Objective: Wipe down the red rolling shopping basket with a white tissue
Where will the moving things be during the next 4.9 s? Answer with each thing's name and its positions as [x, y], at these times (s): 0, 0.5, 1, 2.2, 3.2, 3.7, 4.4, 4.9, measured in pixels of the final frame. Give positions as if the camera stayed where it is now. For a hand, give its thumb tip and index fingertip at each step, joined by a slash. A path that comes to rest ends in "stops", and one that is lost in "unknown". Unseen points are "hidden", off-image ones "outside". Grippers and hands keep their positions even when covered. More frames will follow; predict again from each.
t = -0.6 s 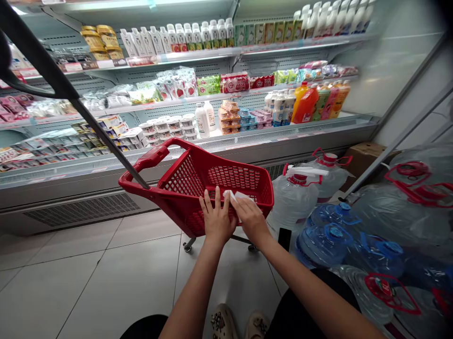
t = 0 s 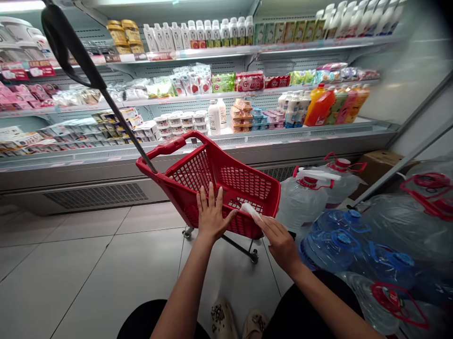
red rolling shopping basket: [218, 188] [230, 190] [234, 190] [227, 192] [217, 187] [215, 189] [209, 191] [207, 192]
white tissue: [251, 211] [252, 224] [251, 226] [243, 203] [224, 207] [219, 220] [205, 210] [215, 194]
left hand: [235, 210]/[221, 188] [226, 208]/[214, 187] [243, 226]/[236, 205] [223, 226]/[213, 204] [232, 237]/[218, 212] [223, 242]/[207, 217] [208, 226]/[193, 206] [214, 219]/[200, 199]
right hand: [276, 236]/[257, 217] [284, 245]/[261, 231] [270, 249]/[251, 237] [263, 216]/[249, 209] [240, 216]/[226, 212] [232, 233]/[218, 228] [217, 227]/[201, 221] [231, 208]/[216, 199]

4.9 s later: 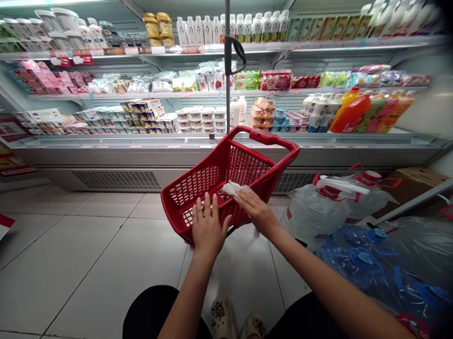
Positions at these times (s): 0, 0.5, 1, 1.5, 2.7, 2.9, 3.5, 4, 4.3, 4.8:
red rolling shopping basket: [225, 186] [223, 187] [225, 187] [229, 187] [241, 189] [240, 191] [240, 193] [245, 193] [249, 189] [250, 188]
white tissue: [233, 189] [261, 169] [275, 156] [247, 180] [253, 212] [256, 202] [261, 201] [268, 219] [256, 225] [282, 218]
left hand: [229, 215]/[217, 193] [235, 213]/[230, 192] [240, 214]/[237, 191] [252, 217]/[247, 191] [255, 234]/[246, 209] [248, 258]/[244, 211] [255, 247]/[244, 207] [244, 239]/[242, 207] [239, 233]/[237, 207] [245, 250]/[252, 226]
right hand: [247, 206]/[234, 194] [272, 187]/[258, 175] [290, 172]/[275, 158] [261, 197]/[246, 188] [270, 232]/[250, 223] [279, 220]/[260, 213] [286, 227]/[263, 210] [302, 251]/[277, 232] [262, 252]/[249, 235] [305, 254]/[284, 229]

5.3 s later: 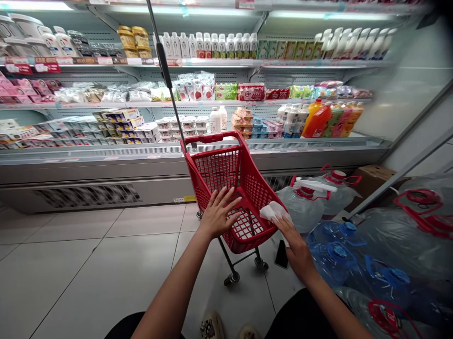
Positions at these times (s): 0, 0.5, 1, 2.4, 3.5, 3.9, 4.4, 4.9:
red rolling shopping basket: [234, 193] [233, 191] [229, 193] [221, 195] [219, 197] [217, 195] [215, 198] [220, 198]
white tissue: [273, 212] [252, 223] [279, 207] [279, 217] [277, 222] [277, 188] [276, 213] [268, 201]
left hand: [240, 212]/[242, 197] [243, 213]/[241, 195] [255, 226]/[260, 205] [241, 209]/[247, 190] [235, 210]/[243, 193] [236, 211]/[245, 194] [249, 218]/[246, 191] [224, 211]/[221, 183]
right hand: [291, 244]/[275, 218] [270, 256]/[248, 237] [293, 235]/[281, 213] [309, 236]/[286, 223] [313, 251]/[286, 234] [299, 210]/[280, 192] [288, 241]/[275, 219] [282, 225]/[270, 203]

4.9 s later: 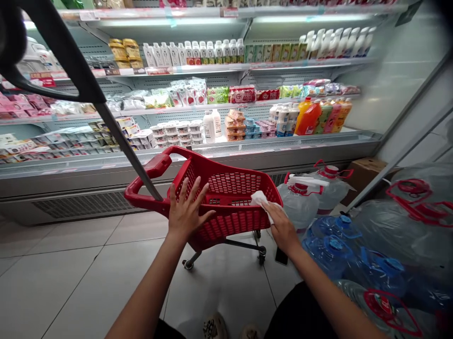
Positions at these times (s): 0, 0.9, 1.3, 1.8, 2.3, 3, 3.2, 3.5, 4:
white tissue: [260, 200] [236, 202] [176, 194] [237, 205] [218, 200] [216, 199] [241, 203] [227, 200] [251, 205]
right hand: [275, 222]/[262, 202] [253, 228]/[236, 209] [199, 210]/[183, 202] [252, 234]/[235, 213] [230, 225]/[215, 205] [228, 227]/[213, 206] [257, 227]/[243, 209] [236, 226]/[223, 204] [270, 229]/[255, 210]

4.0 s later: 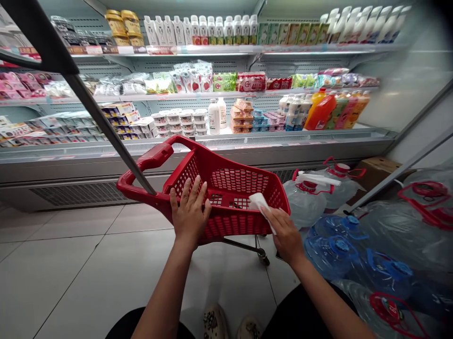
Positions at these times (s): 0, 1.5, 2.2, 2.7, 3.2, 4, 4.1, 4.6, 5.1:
red rolling shopping basket: [214, 193] [220, 192] [224, 201] [225, 203] [222, 204] [217, 204] [217, 203] [217, 197] [217, 197]
white tissue: [259, 202] [221, 205] [220, 242] [250, 242] [258, 241] [241, 208] [243, 203] [220, 238] [225, 208]
left hand: [207, 200]/[208, 183] [215, 206]/[216, 190] [207, 225]/[202, 206] [225, 238]/[221, 216] [217, 247]/[215, 222] [208, 245]/[205, 220] [207, 242]/[202, 218] [212, 246]/[201, 223] [205, 242]/[187, 220]
right hand: [278, 229]/[264, 208] [234, 233]/[216, 213] [240, 280]/[212, 259] [273, 280]/[246, 259] [289, 269]/[261, 252] [263, 222]/[245, 216] [263, 218]/[244, 211] [238, 251]/[220, 250] [243, 231]/[221, 222]

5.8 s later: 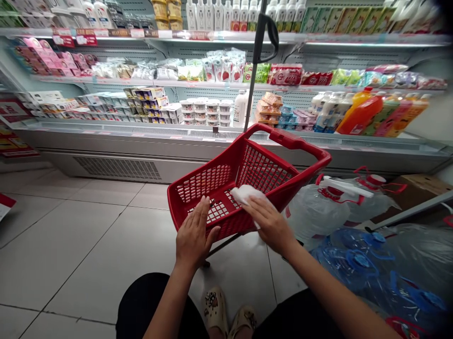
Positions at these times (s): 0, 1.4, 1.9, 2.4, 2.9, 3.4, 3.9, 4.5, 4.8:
red rolling shopping basket: [237, 188] [233, 193] [231, 194] [231, 196] [234, 187] [237, 182] [237, 181] [241, 179] [242, 179]
white tissue: [246, 196] [276, 183] [309, 162] [306, 160] [262, 179] [252, 179] [269, 171] [241, 192] [238, 193]
left hand: [219, 226]/[208, 200] [247, 217]/[241, 194] [251, 217]/[249, 194] [253, 215]/[253, 194] [255, 207]/[253, 183] [222, 208]/[218, 186] [228, 206]/[219, 184] [237, 208]/[229, 185] [237, 209]/[229, 186]
right hand: [260, 222]/[241, 204] [291, 207]/[275, 189] [327, 187]/[311, 167] [325, 184]/[308, 165] [280, 196]/[263, 184] [261, 200]/[247, 185] [283, 190]/[270, 174] [255, 215]/[235, 205] [252, 215]/[232, 199]

